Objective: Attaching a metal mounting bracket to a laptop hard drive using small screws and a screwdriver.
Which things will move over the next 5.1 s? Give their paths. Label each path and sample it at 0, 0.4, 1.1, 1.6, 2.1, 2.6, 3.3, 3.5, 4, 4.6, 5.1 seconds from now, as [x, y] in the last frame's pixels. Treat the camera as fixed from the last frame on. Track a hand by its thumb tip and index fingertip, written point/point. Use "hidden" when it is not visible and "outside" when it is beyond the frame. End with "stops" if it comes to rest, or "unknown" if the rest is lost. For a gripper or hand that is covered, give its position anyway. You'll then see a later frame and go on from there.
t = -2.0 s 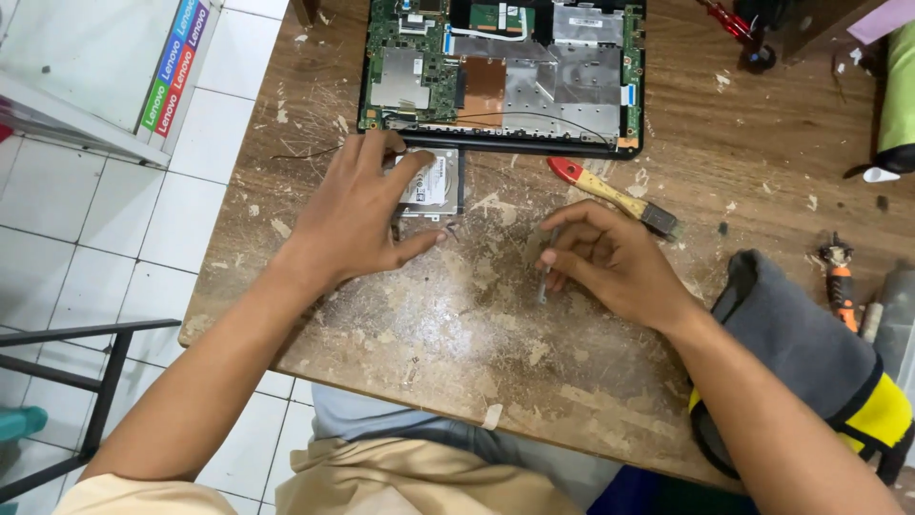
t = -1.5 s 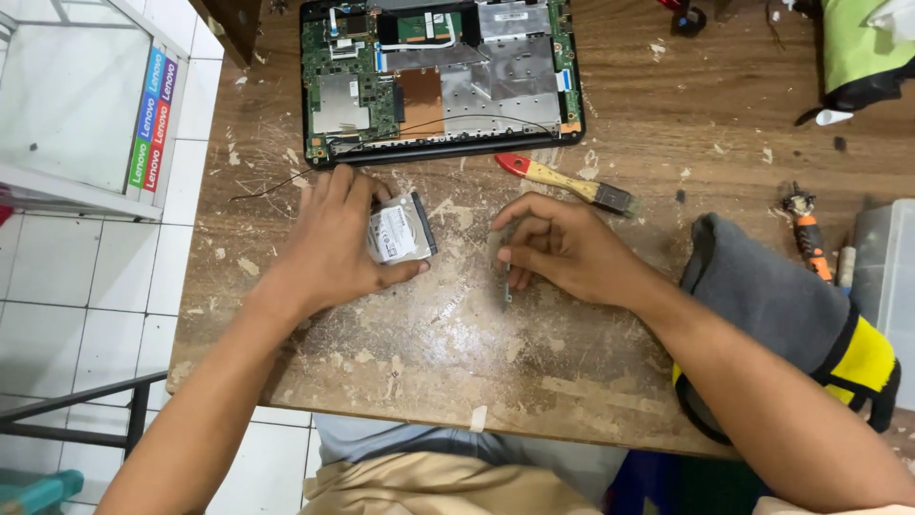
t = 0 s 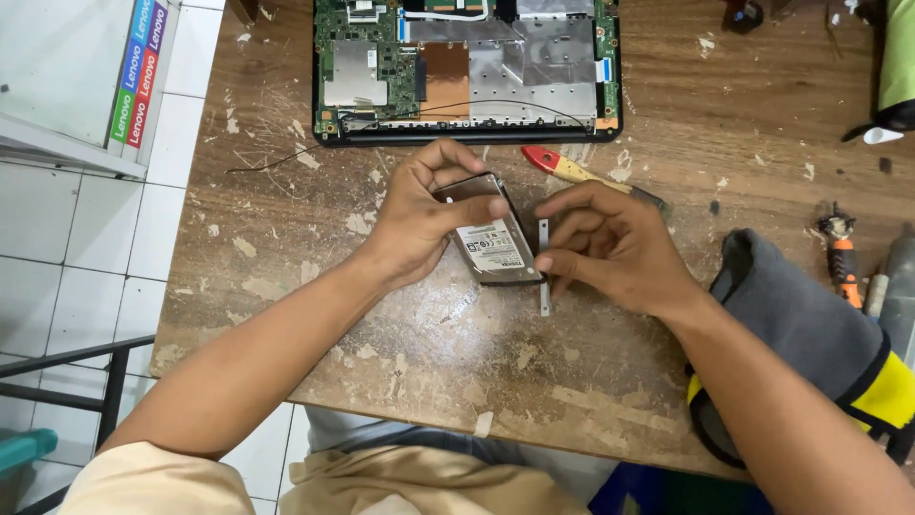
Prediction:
silver laptop hard drive: [488, 230] [484, 252] [485, 256] [485, 256] [486, 256] [487, 255] [492, 260] [493, 261] [490, 259] [487, 263] [482, 260]
thin metal mounting bracket: [543, 266] [548, 278] [545, 278] [560, 258] [561, 260] [541, 250] [534, 258] [534, 257] [530, 257] [531, 257] [551, 239]
left hand: [511, 207]/[484, 165] [518, 221]/[495, 188] [522, 232]/[503, 193] [523, 232]/[506, 195] [523, 232]/[506, 195] [518, 210]/[509, 190] [530, 239]/[520, 205] [529, 238]/[515, 204] [525, 223]/[513, 198] [510, 208]/[532, 183] [522, 231]/[520, 189]
right hand: [542, 266]/[538, 213] [540, 277]/[535, 221] [541, 274]/[534, 220] [562, 250]/[550, 203] [567, 246]/[550, 201] [545, 250]/[540, 205] [529, 258]/[534, 201] [529, 257]/[534, 199] [529, 256]/[531, 198] [529, 260]/[531, 188] [557, 253]/[558, 239]

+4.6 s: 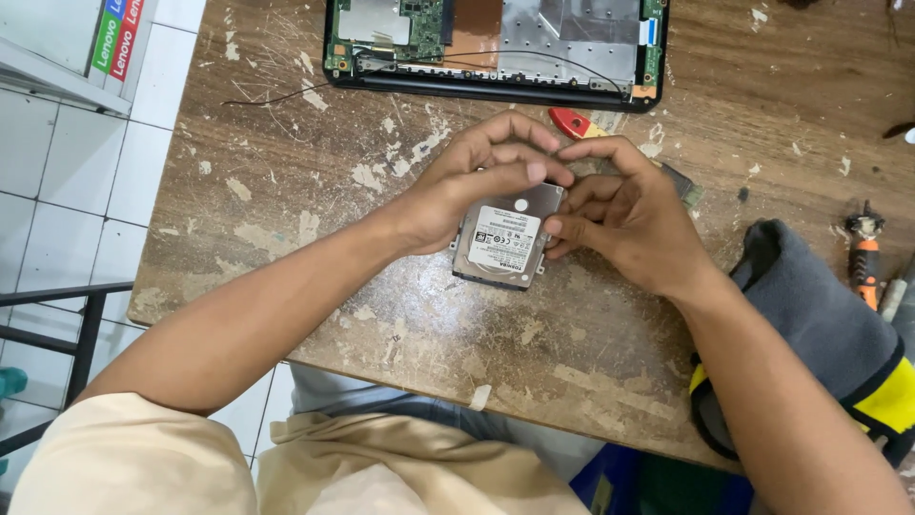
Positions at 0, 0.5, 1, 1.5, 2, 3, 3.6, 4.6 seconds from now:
silver laptop hard drive: [508, 229] [500, 226] [495, 205] [492, 221] [487, 215] [488, 212] [494, 219] [483, 224]
thin metal mounting bracket: [550, 229] [579, 210] [563, 199] [551, 224] [547, 215] [549, 210] [541, 219] [542, 222]
left hand: [540, 170]/[563, 147] [544, 199]/[547, 153] [510, 160]/[529, 128] [544, 197]/[551, 164] [541, 176]/[541, 161] [516, 150]/[538, 129] [528, 171]/[537, 135] [398, 67]/[528, 106]
right hand: [549, 231]/[559, 154] [583, 225]/[587, 210] [562, 226]/[554, 197] [560, 234]/[560, 194] [543, 251]/[551, 207] [557, 222]/[553, 212] [551, 229]/[548, 220] [541, 237]/[541, 237]

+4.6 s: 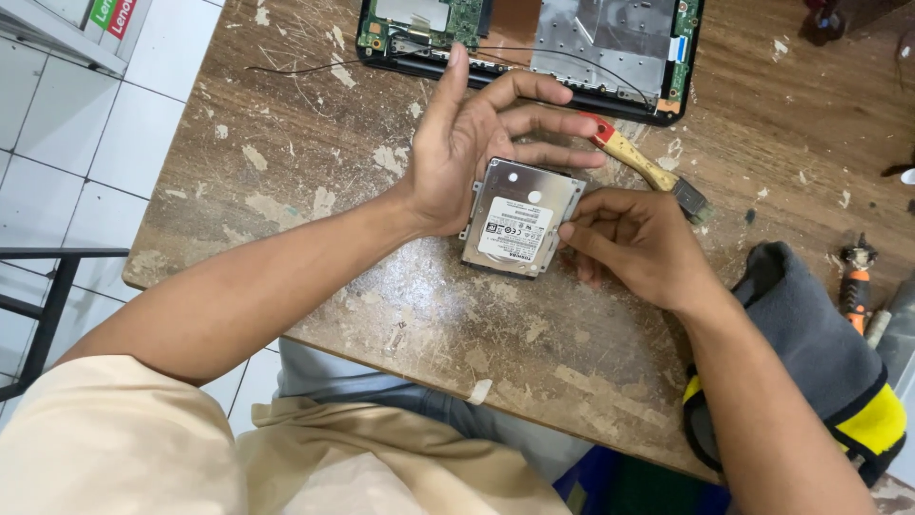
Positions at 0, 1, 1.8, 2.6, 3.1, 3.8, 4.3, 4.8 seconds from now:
silver laptop hard drive: [518, 217] [514, 214] [513, 226] [513, 236] [575, 184] [580, 205] [576, 196] [552, 200]
thin metal mounting bracket: [563, 225] [566, 215] [558, 236] [557, 247] [611, 195] [615, 202] [615, 204] [594, 217]
left hand: [456, 51]/[576, 106] [527, 101]/[560, 122] [531, 172]/[560, 142] [515, 141]/[536, 137] [572, 200]/[588, 162] [555, 183]/[593, 175] [549, 169]/[578, 179] [577, 214]/[579, 156]
right hand: [561, 239]/[560, 239] [584, 223]/[565, 209] [566, 242]/[582, 191] [557, 250]/[562, 174] [611, 194]/[647, 136] [613, 197]/[623, 157] [614, 195]/[623, 161] [598, 205]/[608, 178]

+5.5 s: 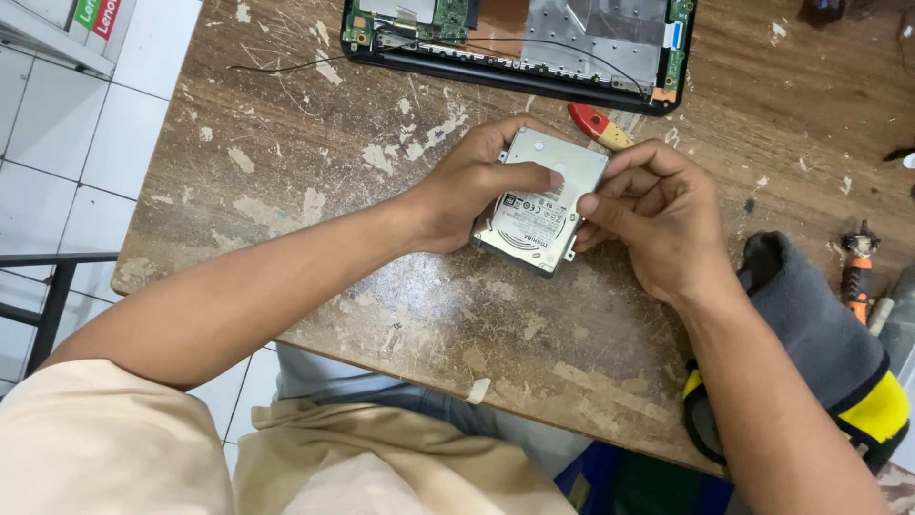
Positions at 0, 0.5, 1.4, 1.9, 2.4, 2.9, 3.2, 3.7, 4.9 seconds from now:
left hand: [561, 186]/[565, 151] [566, 236]/[585, 154] [566, 229]/[584, 151] [567, 225]/[581, 150] [566, 227]/[582, 150] [521, 135]/[567, 140] [530, 146]/[579, 147] [510, 86]/[602, 156] [519, 85]/[591, 152]
right hand: [584, 203]/[600, 177] [580, 215]/[606, 186] [572, 225]/[607, 207] [571, 227]/[602, 217] [569, 225]/[605, 215] [571, 214]/[604, 196] [575, 212]/[607, 190] [576, 213]/[603, 189] [592, 197]/[600, 171]

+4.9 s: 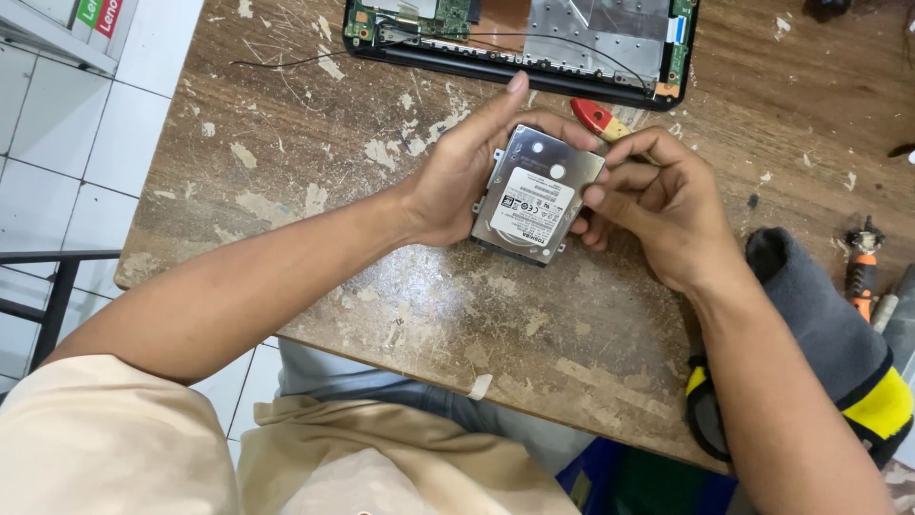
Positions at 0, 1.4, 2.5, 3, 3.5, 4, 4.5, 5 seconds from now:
silver laptop hard drive: [538, 193] [530, 171] [528, 171] [539, 172] [555, 165] [535, 158] [536, 176] [528, 172]
thin metal mounting bracket: [579, 210] [609, 176] [606, 151] [586, 202] [599, 207] [613, 182] [591, 176] [581, 184]
left hand: [522, 80]/[593, 147] [508, 72]/[573, 108] [532, 155]/[550, 107] [554, 165]/[543, 104] [558, 195]/[569, 81] [555, 173]/[542, 109] [561, 184]/[533, 133] [543, 143]/[530, 129]
right hand: [595, 194]/[602, 167] [601, 181]/[614, 152] [608, 178]/[631, 151] [594, 206]/[618, 180] [606, 203]/[625, 158] [622, 174]/[638, 141] [611, 178]/[625, 171] [579, 197]/[588, 182]

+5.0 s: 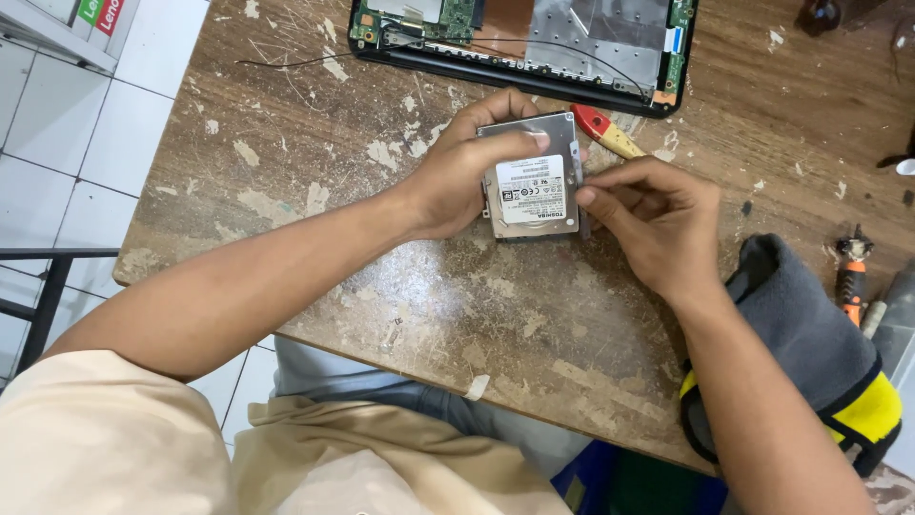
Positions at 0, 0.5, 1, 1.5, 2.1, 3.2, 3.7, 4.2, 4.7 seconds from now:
silver laptop hard drive: [529, 176] [535, 189] [532, 203] [524, 196] [521, 204] [517, 218] [517, 206] stops
thin metal mounting bracket: [580, 189] [580, 198] [575, 201] [569, 202] [580, 200] [567, 210] [561, 206] [564, 216] [565, 224]
left hand: [545, 147]/[532, 134] [507, 92]/[558, 111] [518, 104]/[566, 110] [509, 91]/[559, 118] [563, 161]/[558, 137] [566, 205]/[565, 157] [569, 175]/[573, 125] [570, 173]/[577, 123] [562, 167]/[568, 123]
right hand: [579, 202]/[587, 187] [580, 198]/[586, 176] [573, 207]/[577, 182] [570, 224]/[572, 188] [583, 220]/[580, 170] [560, 232]/[562, 235] [568, 231]/[579, 190] [564, 236]/[567, 210] [563, 250]/[564, 229]

